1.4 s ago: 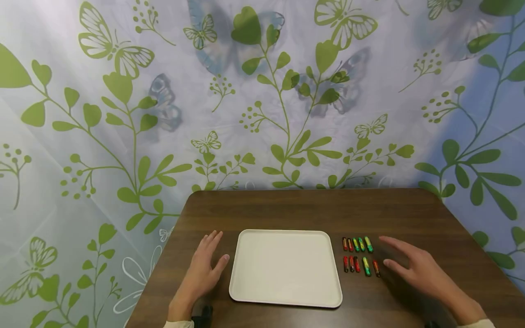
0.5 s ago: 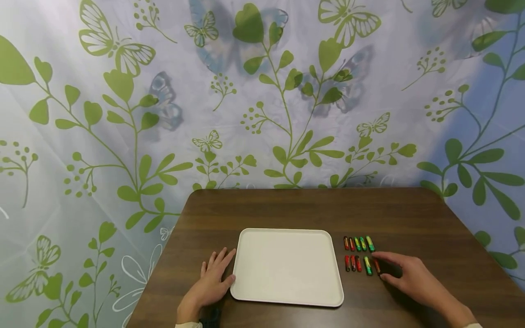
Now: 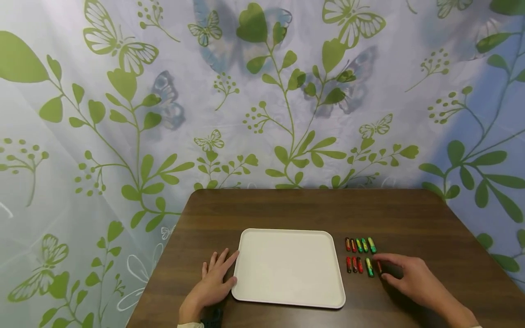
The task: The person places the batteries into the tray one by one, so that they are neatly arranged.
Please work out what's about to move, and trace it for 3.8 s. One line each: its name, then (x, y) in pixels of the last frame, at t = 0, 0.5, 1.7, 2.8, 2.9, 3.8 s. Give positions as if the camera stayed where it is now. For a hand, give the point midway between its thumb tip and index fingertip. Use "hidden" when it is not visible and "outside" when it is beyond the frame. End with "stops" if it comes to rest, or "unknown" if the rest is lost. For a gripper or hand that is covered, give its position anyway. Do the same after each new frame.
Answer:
red and black battery: (380, 267) (341, 247) (264, 256) (242, 268) (242, 268) (253, 268)
right hand: (381, 268) (345, 251) (266, 256) (245, 267) (246, 267) (291, 257)

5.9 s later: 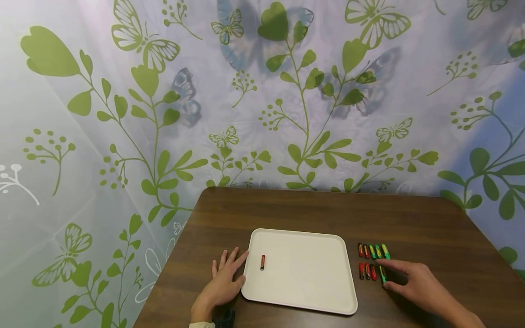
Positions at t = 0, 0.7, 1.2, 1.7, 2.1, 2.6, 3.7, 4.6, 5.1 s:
yellow and green battery: (383, 274) (362, 261) (323, 253) (294, 254) (279, 257) (269, 260) stops
right hand: (383, 277) (365, 263) (326, 254) (296, 254) (281, 257) (271, 261) (292, 262) (352, 272) (373, 272)

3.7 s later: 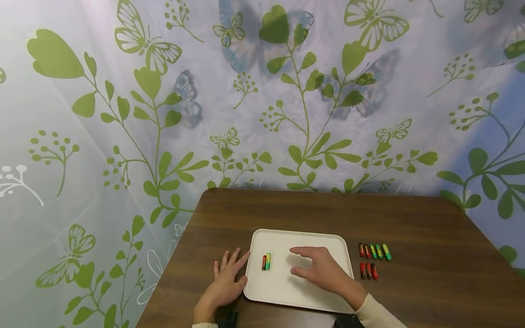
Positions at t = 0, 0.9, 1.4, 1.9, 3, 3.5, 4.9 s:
red and black battery: (375, 272) (375, 272) (375, 272) (375, 272) (362, 259) (323, 256) (272, 261)
right hand: (294, 262) (353, 272) (374, 271) (376, 272) (363, 262) (326, 257) (274, 263)

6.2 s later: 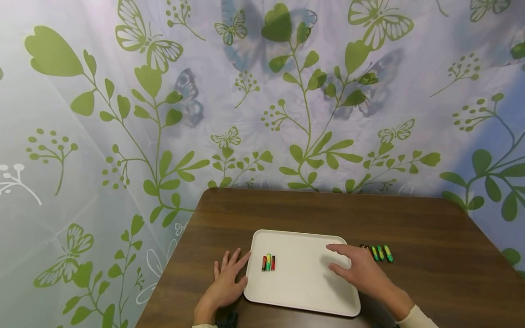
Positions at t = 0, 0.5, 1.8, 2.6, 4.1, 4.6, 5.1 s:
red and black battery: (370, 272) (370, 272) (370, 271) (347, 258) (277, 262) stops
right hand: (332, 259) (358, 269) (372, 273) (350, 261) (277, 265) (283, 261) (299, 261)

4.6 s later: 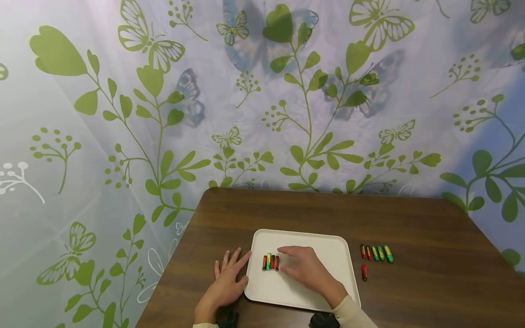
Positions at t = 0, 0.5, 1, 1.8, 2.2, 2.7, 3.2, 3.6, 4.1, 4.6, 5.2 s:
red and black battery: (364, 272) (364, 272) (364, 272) (364, 272) (364, 272) (364, 271) (356, 263) (335, 257) (310, 255) (297, 258) (284, 262)
right hand: (283, 261) (299, 261) (322, 265) (362, 271) (364, 273) (365, 273) (357, 265) (338, 260) (312, 257) (299, 260) (285, 265)

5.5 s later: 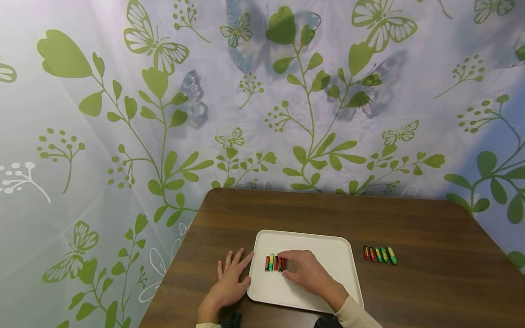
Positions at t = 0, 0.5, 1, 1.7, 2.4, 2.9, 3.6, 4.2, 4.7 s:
yellow and green battery: (392, 255) (392, 255) (392, 255) (392, 255) (392, 255) (394, 254) (394, 256) (383, 252) (349, 249)
right hand: (284, 266) (291, 263) (315, 258) (365, 254) (390, 258) (394, 256) (396, 258) (386, 254) (352, 251)

